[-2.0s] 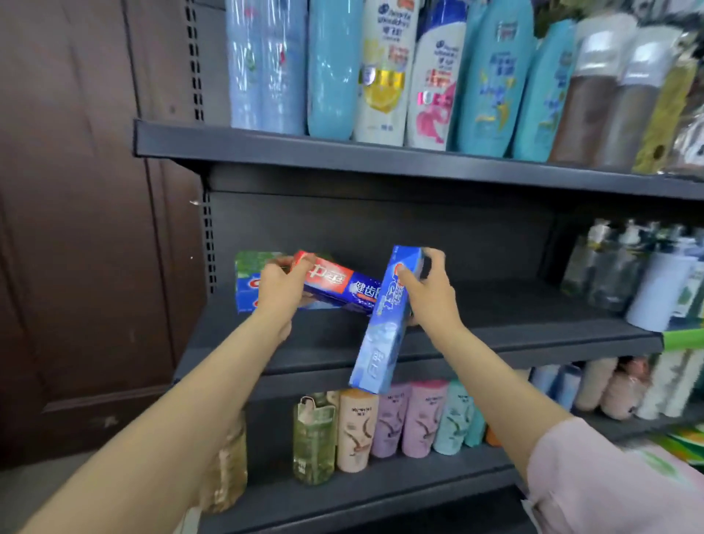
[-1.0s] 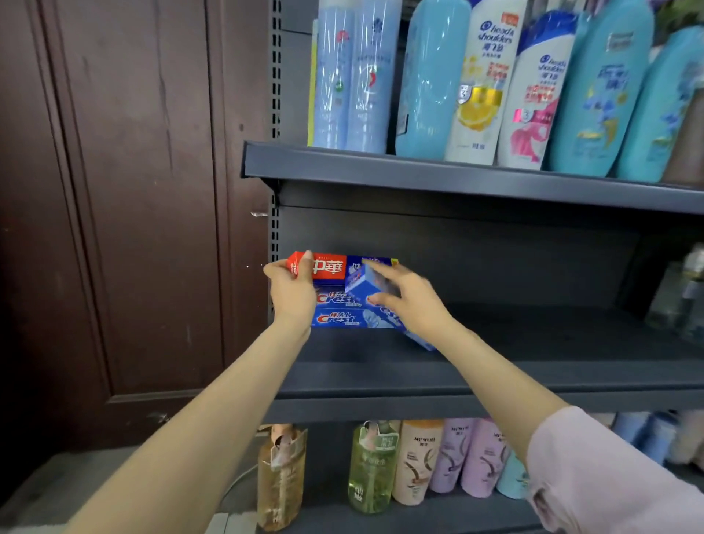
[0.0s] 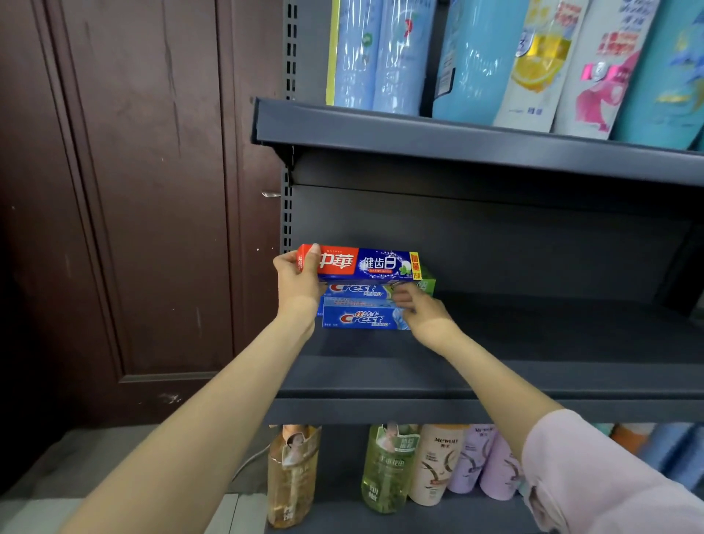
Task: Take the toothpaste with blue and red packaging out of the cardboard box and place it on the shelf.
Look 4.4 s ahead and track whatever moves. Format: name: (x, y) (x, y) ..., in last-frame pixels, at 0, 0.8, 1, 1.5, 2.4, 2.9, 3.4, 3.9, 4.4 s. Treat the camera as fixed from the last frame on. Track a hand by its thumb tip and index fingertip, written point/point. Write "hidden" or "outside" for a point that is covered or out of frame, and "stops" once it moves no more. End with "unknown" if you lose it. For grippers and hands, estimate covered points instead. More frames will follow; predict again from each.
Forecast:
red and blue Zhonghua toothpaste box: (360, 263) (474, 260) (476, 268) (452, 287) (465, 286) stops
light blue Crest toothpaste box: (380, 316) (397, 315) stops
left hand: (315, 242)/(304, 250) (461, 233)/(447, 229) (444, 264)/(415, 233) (423, 275)/(403, 258) (526, 338)/(527, 339) outside outside outside outside
right hand: (405, 311)/(394, 290) (464, 280)/(472, 241) (475, 280)/(468, 244) (448, 293)/(449, 271) (577, 362)/(563, 353) outside outside outside outside

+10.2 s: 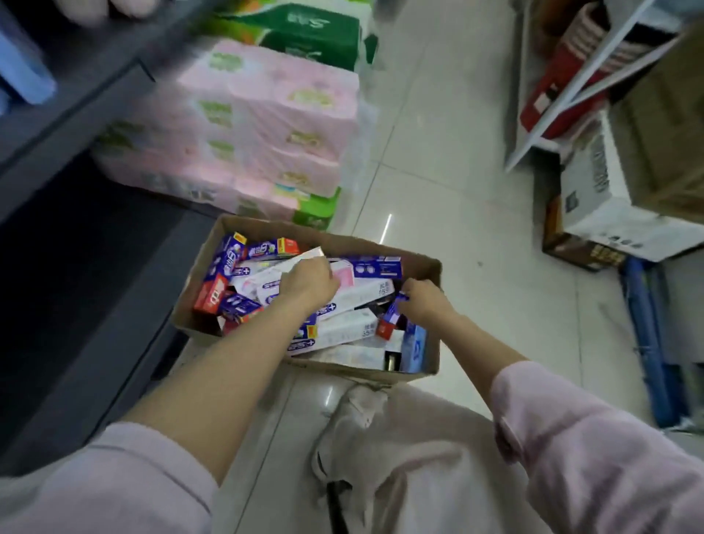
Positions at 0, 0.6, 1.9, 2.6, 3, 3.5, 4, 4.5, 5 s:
red and blue Zhonghua toothpaste box: (393, 314) (402, 304) (265, 197) hidden hidden hidden hidden hidden hidden
light blue Crest toothpaste box: (414, 344) (416, 338) (302, 240) hidden hidden hidden hidden hidden hidden
left hand: (333, 276)/(327, 278) (402, 316)/(395, 311) (273, 245)/(276, 231) unknown
right hand: (399, 301)/(400, 297) (412, 311)/(420, 280) (332, 194)/(335, 187) unknown

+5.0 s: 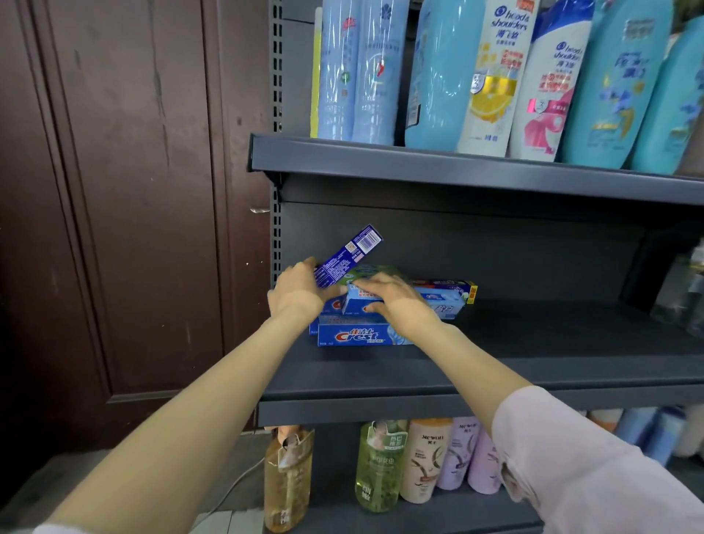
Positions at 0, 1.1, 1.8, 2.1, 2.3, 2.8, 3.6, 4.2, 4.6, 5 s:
red and blue Zhonghua toothpaste box: (340, 263) (400, 278) (474, 283) (450, 310) (445, 309) (444, 297) (448, 303) stops
left hand: (350, 285)/(324, 266) (393, 302)/(376, 249) (449, 293)/(421, 244) (444, 297)/(416, 280) (442, 296)/(416, 283) (438, 292)/(421, 282) outside outside outside outside
right hand: (370, 302)/(354, 277) (441, 269)/(448, 266) (482, 299)/(478, 260) (462, 314)/(447, 285) (454, 310)/(445, 289) (447, 311)/(433, 285) outside outside outside outside

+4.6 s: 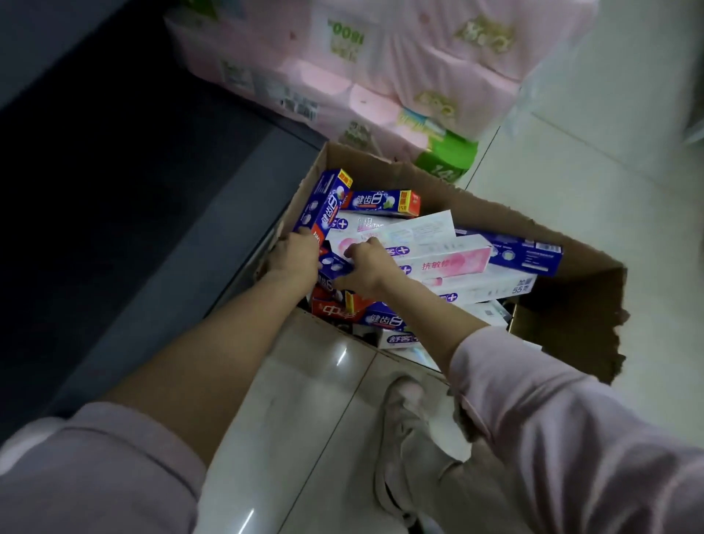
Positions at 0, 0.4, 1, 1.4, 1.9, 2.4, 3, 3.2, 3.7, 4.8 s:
red and blue Zhonghua toothpaste box: (321, 211) (319, 212) (310, 195) hidden hidden hidden hidden hidden hidden hidden
red and blue Zhonghua toothpaste box: (339, 273) (343, 266) (387, 212) hidden hidden hidden hidden hidden hidden hidden
right hand: (330, 282)/(347, 256) (347, 247)/(362, 247) (373, 208)/(365, 221) unknown

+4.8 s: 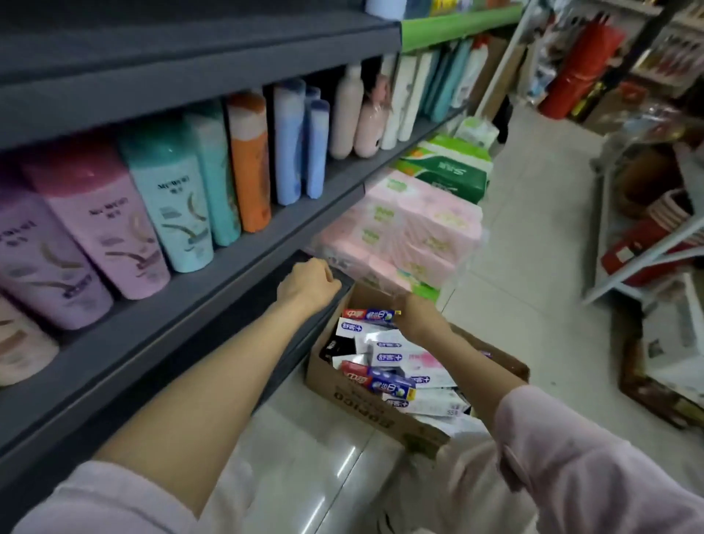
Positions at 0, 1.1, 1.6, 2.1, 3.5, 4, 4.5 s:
red and blue Zhonghua toothpaste box: hidden (371, 327) (370, 325) (362, 277) hidden hidden hidden
red and blue Zhonghua toothpaste box: hidden hidden (388, 315) (398, 259) outside outside outside
left hand: (336, 281)/(334, 282) (376, 328)/(378, 316) (369, 324)/(372, 313) (377, 279)/(370, 260) unknown
right hand: (397, 315)/(394, 311) (404, 309)/(396, 321) (386, 311)/(399, 320) (399, 254)/(412, 255) outside outside outside

